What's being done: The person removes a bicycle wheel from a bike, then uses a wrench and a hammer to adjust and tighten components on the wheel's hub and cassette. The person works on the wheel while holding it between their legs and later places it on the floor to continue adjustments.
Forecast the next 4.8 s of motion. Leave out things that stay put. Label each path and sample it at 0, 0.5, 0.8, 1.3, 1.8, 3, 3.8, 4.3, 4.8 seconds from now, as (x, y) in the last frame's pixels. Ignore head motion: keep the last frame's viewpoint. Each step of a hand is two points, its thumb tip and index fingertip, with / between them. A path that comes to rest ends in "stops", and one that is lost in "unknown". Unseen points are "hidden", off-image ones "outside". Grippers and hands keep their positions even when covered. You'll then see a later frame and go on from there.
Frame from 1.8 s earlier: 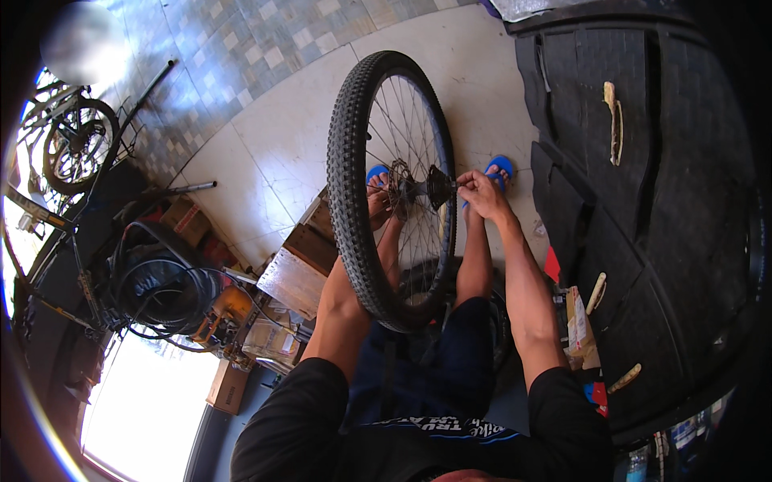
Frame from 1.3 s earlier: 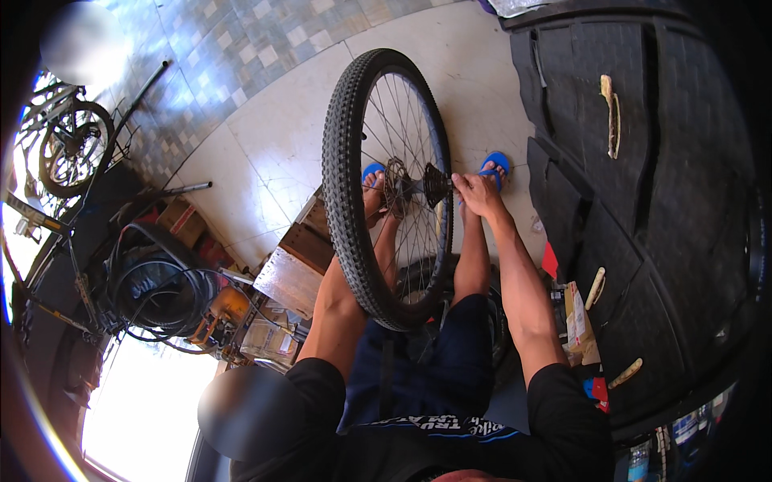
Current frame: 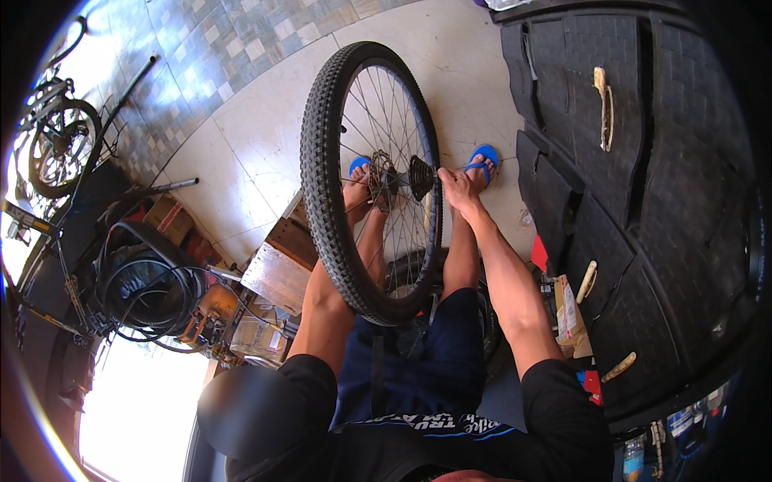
bicycle wheel with knobby tire and cassette: (373, 183) (374, 184) (374, 184) (375, 185) (376, 184) (379, 185) (376, 187) (400, 183) (439, 178)
right hand: (440, 166)/(439, 179) (439, 166)/(440, 180) (439, 167)/(441, 180) (440, 167)/(442, 179) (441, 167)/(442, 178) (444, 167)/(445, 177) (441, 168)/(443, 179) (410, 185)/(428, 144) (414, 199)/(408, 136)

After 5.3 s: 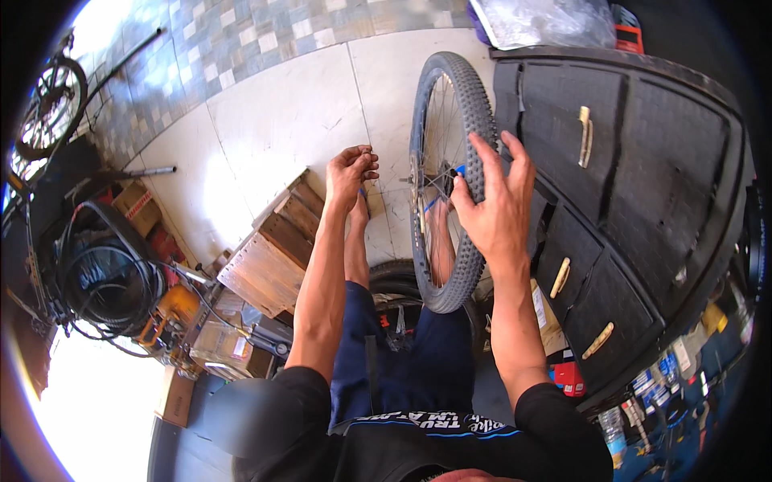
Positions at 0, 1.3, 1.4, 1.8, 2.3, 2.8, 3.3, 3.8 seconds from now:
bicycle wheel with knobby tire and cassette: (451, 181) (453, 186) (449, 186) (433, 187) (405, 184) (389, 182) (383, 181) (371, 171)
left hand: (370, 155)/(373, 150) (455, 183)/(435, 112) (447, 178)/(422, 111) (418, 182)/(384, 143) (402, 203)/(370, 169) (371, 210)/(350, 173) (372, 217)/(340, 168) (388, 202)/(335, 162)
right hand: (466, 182)/(476, 139) (682, 339)/(694, 332) (684, 354)/(695, 348) (701, 403)/(710, 397) unknown

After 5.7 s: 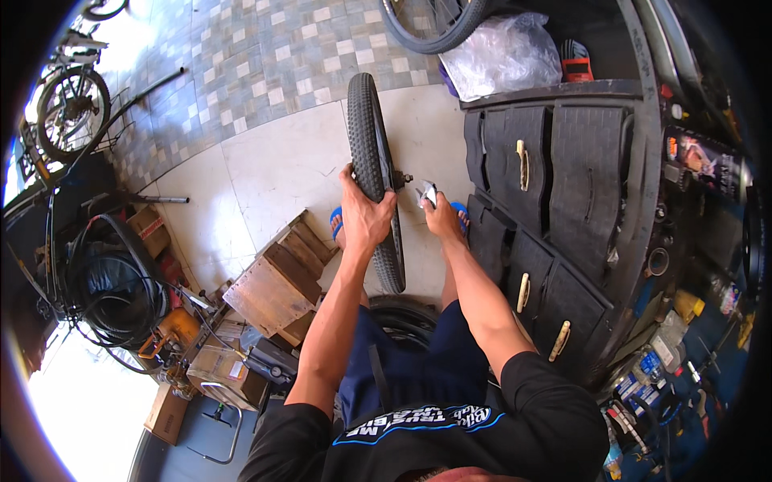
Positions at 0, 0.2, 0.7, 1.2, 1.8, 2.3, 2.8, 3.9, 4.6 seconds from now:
bicycle wheel with knobby tire and cassette: (376, 181) (382, 177) (377, 181) (375, 180) (374, 182) (371, 183) (361, 175) (329, 178) (340, 177)
large adjustable wrench: (429, 199) (430, 193) (417, 194) (414, 196) (414, 195) (411, 198) (406, 190) (405, 214) (393, 200)
left hand: (386, 190)/(350, 166) (387, 186)/(353, 162) (386, 209)/(353, 184) (385, 211)/(351, 186) (386, 213)/(353, 189) (380, 220)/(348, 197) (361, 190)/(329, 168) (279, 186)/(266, 171) (296, 192)/(280, 177)
right hand: (420, 199)/(431, 197) (423, 191)/(432, 191) (413, 197)/(419, 193) (406, 200)/(417, 197) (407, 197)/(416, 194) (405, 199)/(415, 195) (402, 192)/(410, 188) (394, 187)/(401, 190) (373, 177)/(379, 185)

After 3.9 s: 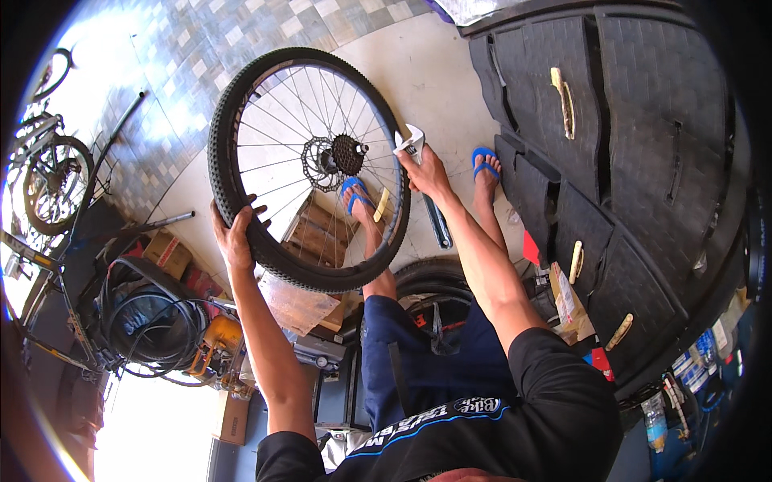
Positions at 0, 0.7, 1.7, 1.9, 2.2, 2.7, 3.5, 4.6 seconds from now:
bicycle wheel with knobby tire and cassette: (312, 167) (323, 165) (331, 166) (331, 167) (327, 170) (330, 167) (375, 202) (426, 226)
large adjustable wrench: (425, 183) (405, 169) (415, 166) (413, 167) (422, 164) (409, 168) (411, 171) (478, 202)
left hand: (251, 199)/(235, 182) (270, 204)/(249, 187) (281, 193)/(258, 178) (284, 193)/(260, 180) (283, 194)/(259, 180) (278, 193)/(257, 181) (324, 283)/(333, 278) (422, 201)/(411, 190)
right hand: (404, 153)/(414, 153) (375, 145)/(385, 154) (406, 146)/(411, 136) (402, 148)/(409, 137) (414, 144)/(419, 134) (401, 147)/(408, 141) (387, 165)/(393, 163) (455, 189)/(461, 185)

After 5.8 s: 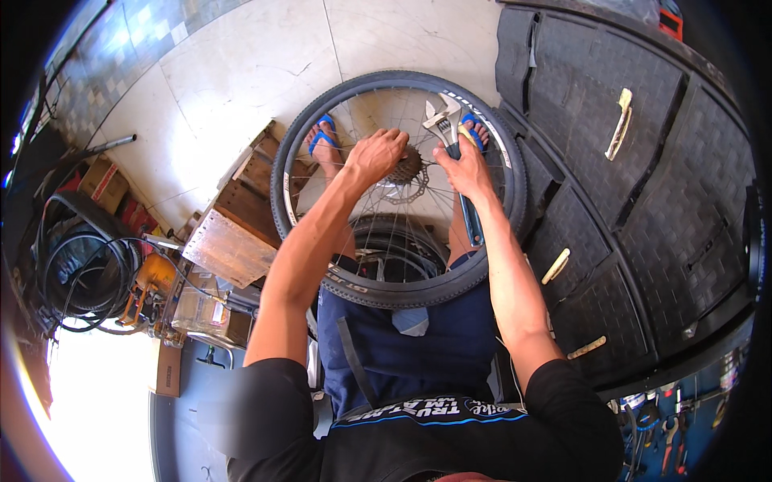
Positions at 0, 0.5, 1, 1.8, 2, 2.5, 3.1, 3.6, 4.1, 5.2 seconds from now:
large adjustable wrench: (460, 169) (467, 175) (467, 174) (465, 177) (464, 176) (463, 177) (460, 176) (462, 175) (459, 175) (443, 170)
left hand: (406, 156)/(398, 141) (412, 147)/(390, 145) (403, 154)/(390, 142) (405, 149)/(391, 140) (404, 149)/(388, 144) (403, 150)/(388, 145) (400, 154)/(391, 141) (404, 153)/(398, 138) (395, 151)/(398, 140) (378, 139)/(365, 143)

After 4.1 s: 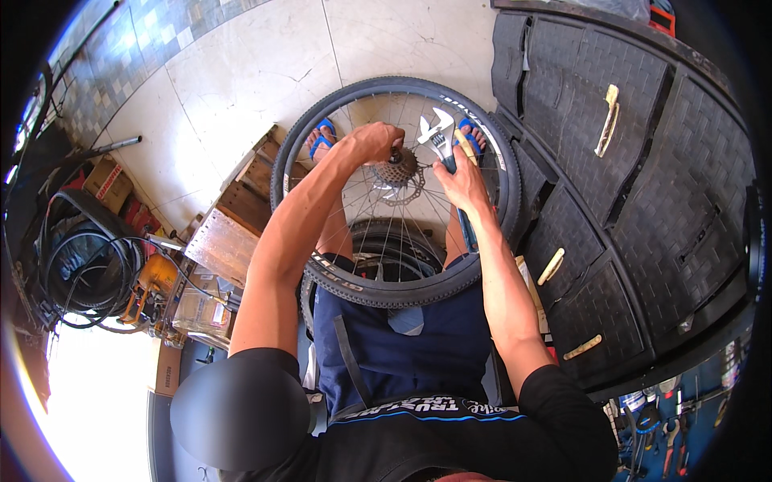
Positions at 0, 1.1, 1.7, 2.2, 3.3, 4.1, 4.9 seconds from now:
large adjustable wrench: (455, 177) (438, 172) (426, 173) (423, 177) (442, 165) (432, 168) (426, 167)
left hand: (393, 154)/(396, 144) (377, 142)/(364, 146) (361, 203)/(354, 205) (360, 195)/(353, 197) (403, 161)/(393, 150) (396, 162)/(388, 152) (395, 163)/(388, 154)
right hand: (438, 162)/(450, 156) (425, 162)/(434, 161) (417, 164)/(426, 162) (415, 168)/(423, 166) (430, 157)/(439, 159) (422, 160)/(430, 160) (417, 159)/(425, 161)

